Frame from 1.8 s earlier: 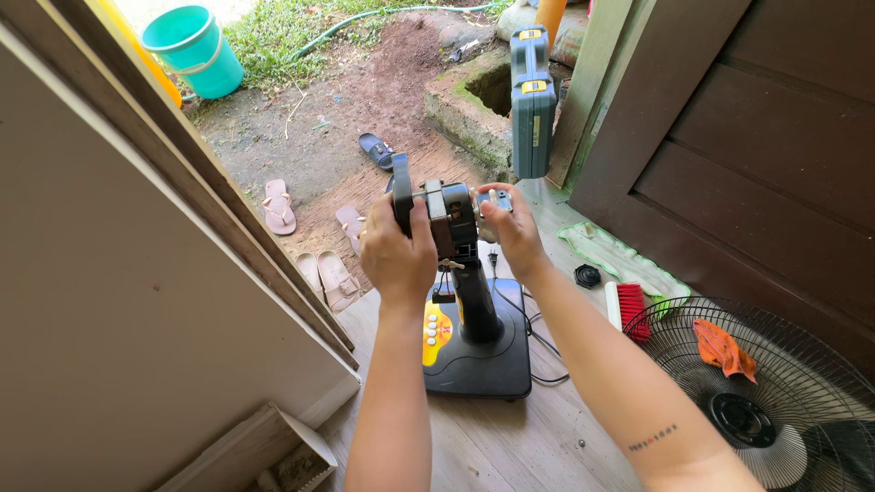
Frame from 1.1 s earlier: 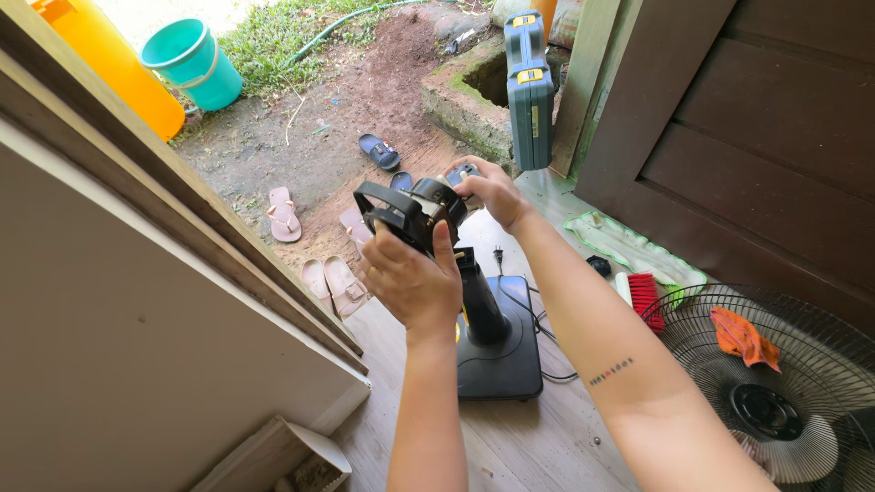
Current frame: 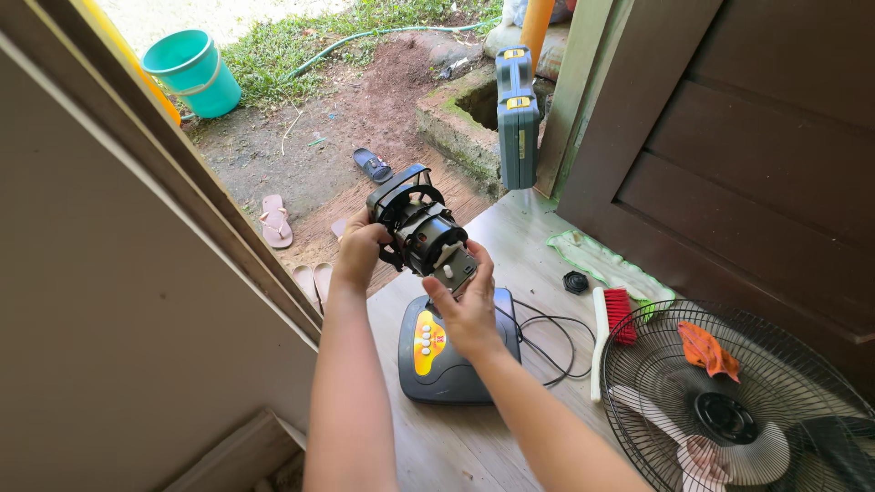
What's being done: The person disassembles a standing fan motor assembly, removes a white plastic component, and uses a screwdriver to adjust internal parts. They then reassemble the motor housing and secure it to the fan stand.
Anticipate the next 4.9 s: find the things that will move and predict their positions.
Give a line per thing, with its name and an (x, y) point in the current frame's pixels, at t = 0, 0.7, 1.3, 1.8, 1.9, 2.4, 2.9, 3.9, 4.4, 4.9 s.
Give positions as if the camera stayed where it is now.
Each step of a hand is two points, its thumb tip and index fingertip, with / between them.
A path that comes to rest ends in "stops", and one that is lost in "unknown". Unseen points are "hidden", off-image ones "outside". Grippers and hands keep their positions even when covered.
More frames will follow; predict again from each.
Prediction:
black fan stand with motor: (431, 280) (440, 307) (435, 293) (452, 291) (451, 289) (455, 291) (448, 295) (429, 307) stops
white plastic gearbox with metal plate: (454, 268) (413, 289) (412, 282) (400, 287) (401, 287) (404, 284) (386, 281) (388, 296) stops
left hand: (383, 231)/(394, 210) (438, 300)/(368, 244) (444, 278)/(372, 257) (431, 294)/(377, 249) (433, 293)/(377, 250) (433, 286)/(394, 276) (405, 274)/(379, 268) (408, 297)/(378, 276) (409, 291)/(380, 273) (410, 302)/(379, 275)
right hand: (426, 283)/(470, 241) (458, 317)/(446, 253) (423, 293)/(433, 287) (446, 311)/(439, 290) (445, 311)/(438, 292) (449, 312)/(443, 292) (439, 315)/(438, 287) (402, 207)/(396, 201) (395, 207)/(389, 201) (394, 210)/(388, 202)

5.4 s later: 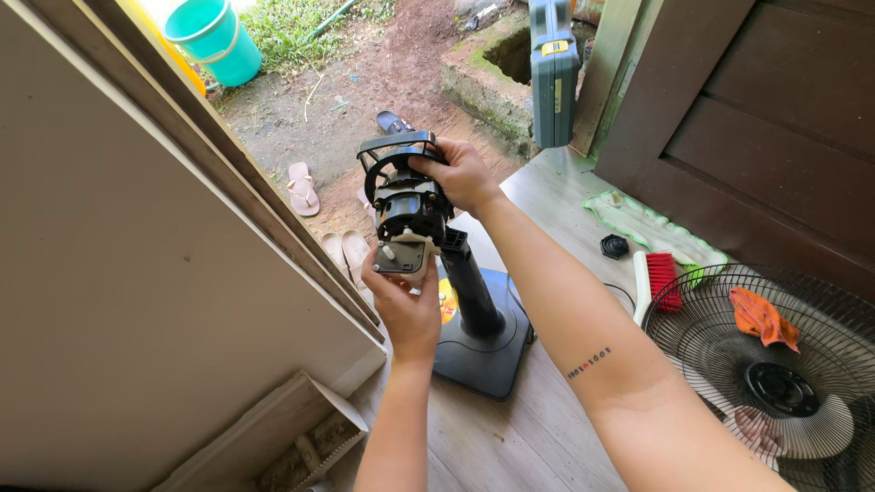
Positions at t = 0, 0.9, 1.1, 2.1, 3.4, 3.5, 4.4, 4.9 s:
black fan stand with motor: (459, 262) (451, 265) (450, 266) (459, 266) (441, 264) (436, 261) (436, 263) (454, 270)
white plastic gearbox with metal plate: (402, 257) (391, 257) (392, 257) (418, 244) (398, 237) (390, 234) (393, 233) (385, 239)
left hand: (434, 265)/(380, 247) (408, 261)/(354, 229) (413, 259)/(367, 228) (435, 255)/(388, 211) (409, 238)/(371, 214) (400, 236)/(364, 216) (404, 232)/(369, 214) (383, 236)/(357, 219)
right hand: (413, 164)/(406, 158) (408, 166)/(402, 160) (409, 165)/(403, 159) (429, 220)/(443, 127) (411, 203)/(424, 122) (409, 200)/(416, 128) (424, 287)/(433, 259) (451, 292)/(456, 271)

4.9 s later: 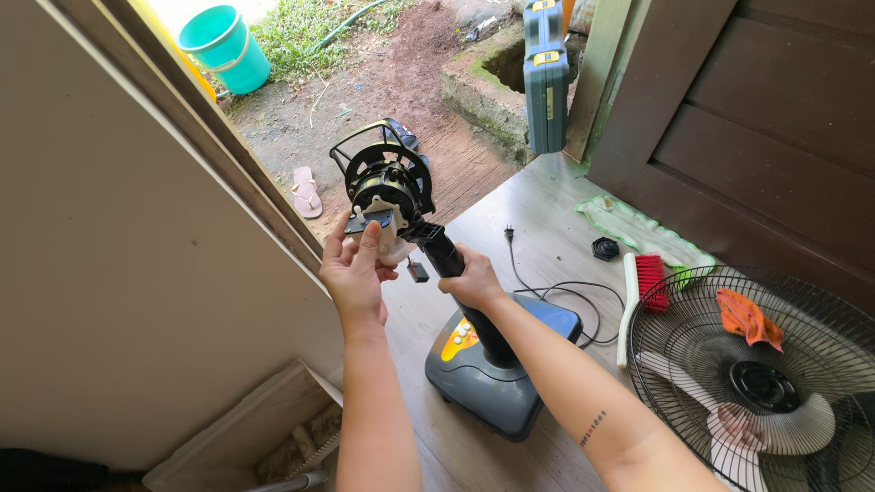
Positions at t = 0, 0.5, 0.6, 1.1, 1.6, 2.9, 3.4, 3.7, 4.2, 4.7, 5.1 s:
black fan stand with motor: (444, 260) (441, 257) (439, 257) (435, 268) (444, 275) (476, 286) (463, 279) (455, 281) (462, 279) (467, 302) (465, 308)
white plastic gearbox with metal plate: (377, 228) (373, 223) (371, 226) (384, 225) (392, 234) (456, 222) (417, 239) (412, 243) (422, 247) (424, 249) (430, 252)
left hand: (375, 224)/(352, 210) (391, 232)/(348, 210) (387, 234)/(344, 210) (384, 234)/(361, 208) (406, 247)/(368, 226) (472, 236)/(440, 207) (430, 253)/(404, 221) (426, 260)/(399, 223) (430, 268)/(405, 225) (433, 274)/(404, 229) (439, 279)/(402, 242)
right hand: (443, 284)/(448, 264) (439, 280)/(444, 261) (439, 281)/(444, 263) (439, 293)/(433, 271) (447, 300)/(442, 276) (478, 257)/(473, 241) (437, 273)/(451, 240) (429, 282)/(432, 249) (430, 276)/(439, 252) (450, 275)/(440, 259) (446, 284)/(446, 263)

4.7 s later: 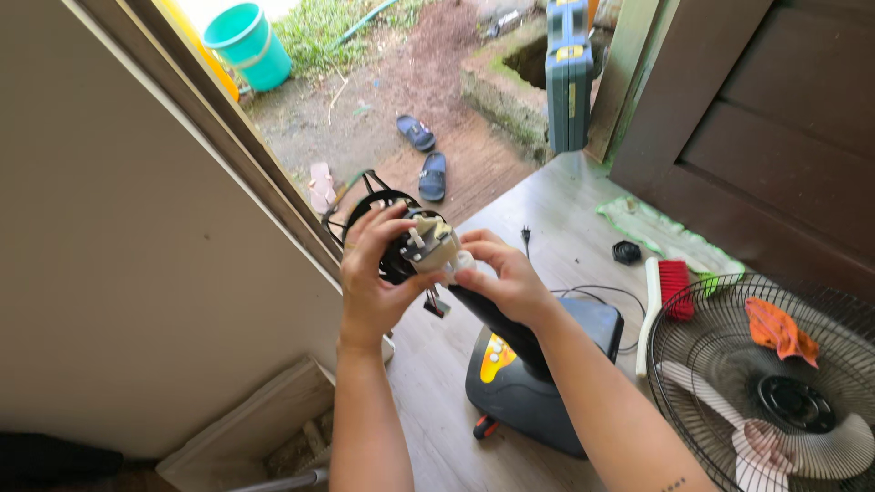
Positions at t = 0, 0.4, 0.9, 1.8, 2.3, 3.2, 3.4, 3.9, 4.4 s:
black fan stand with motor: (476, 303) (474, 310) (482, 307) (473, 284) (462, 280) (459, 282) (459, 282) (460, 285) (471, 292)
white plastic gearbox with metal plate: (433, 247) (440, 250) (447, 245) (448, 228) (432, 227) (435, 232) (430, 233) (431, 237) (429, 243)
left hand: (442, 273)/(414, 226) (447, 279)/(411, 239) (461, 273)/(413, 228) (443, 270)/(410, 201) (432, 265)/(394, 202) (424, 268)/(387, 206) (426, 268)/(390, 205) (423, 269)/(388, 208) (424, 274)/(388, 213)
right hand: (460, 275)/(450, 258) (455, 284)/(456, 262) (461, 282)/(467, 251) (449, 261)/(444, 213) (433, 256)/(427, 216) (450, 258)/(434, 229) (448, 254)/(429, 232) (440, 264)/(430, 212) (454, 286)/(421, 204)

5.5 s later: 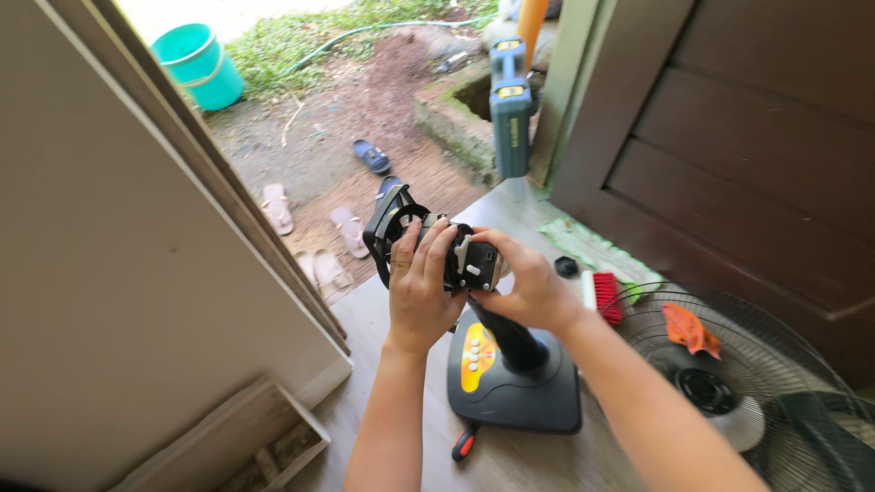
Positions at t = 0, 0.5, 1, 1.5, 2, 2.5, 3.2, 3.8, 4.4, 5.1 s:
black fan stand with motor: (489, 314) (532, 326) (515, 324) (498, 318) (491, 320) (486, 315) (481, 305) (476, 302) (476, 306) (487, 302)
white plastic gearbox with metal plate: (481, 265) (534, 272) (500, 270) (474, 266) (456, 266) (449, 260) (465, 247) (471, 246) (468, 250) (494, 247)
left hand: (465, 281)/(450, 230) (511, 284)/(514, 232) (491, 273)/(481, 225) (470, 278)/(450, 237) (450, 287)/(441, 248) (435, 278)/(435, 243) (437, 283)/(424, 221) (393, 271)/(386, 229) (379, 246)/(386, 248) (393, 243)/(397, 251)
right hand: (475, 296)/(476, 239) (516, 303)/(532, 246) (489, 304)/(499, 241) (462, 305)/(466, 237) (461, 311)/(460, 230) (461, 288)/(460, 232) (466, 275)/(467, 230) (473, 267)/(469, 233) (466, 280)/(475, 231) (511, 261)/(496, 231)

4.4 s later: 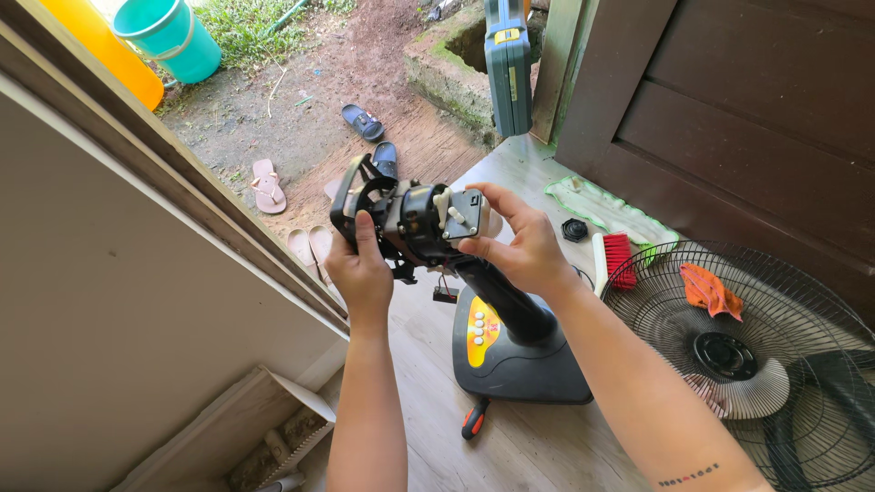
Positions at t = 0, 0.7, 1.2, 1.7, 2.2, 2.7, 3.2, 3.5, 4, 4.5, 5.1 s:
black fan stand with motor: (476, 276) (488, 271) (507, 267) (520, 265) (519, 261) (516, 265) (507, 275) (487, 280) (464, 287) (466, 293) (474, 297)
white plastic gearbox with metal plate: (463, 215) (493, 210) (533, 200) (568, 185) (565, 183) (565, 189) (555, 208) (526, 225) (509, 226) (506, 226) (515, 237)
left hand: (363, 216)/(372, 218) (378, 212)/(385, 221) (420, 199)/(418, 194) (474, 203)/(444, 180) (463, 203)/(436, 181) (453, 204)/(435, 183) (431, 202)/(433, 197) (399, 203)/(405, 211) (362, 210)/(374, 211) (366, 213)/(378, 220) (377, 214)/(386, 224)
right hand: (463, 249)/(471, 193) (513, 224)/(494, 191) (560, 201)/(526, 177) (610, 168)/(569, 146) (609, 167)/(580, 157) (609, 166)/(579, 162) (583, 218)/(572, 183) (536, 255)/(542, 206) (526, 245)/(520, 198) (501, 258)/(502, 196) (507, 274)/(512, 212)

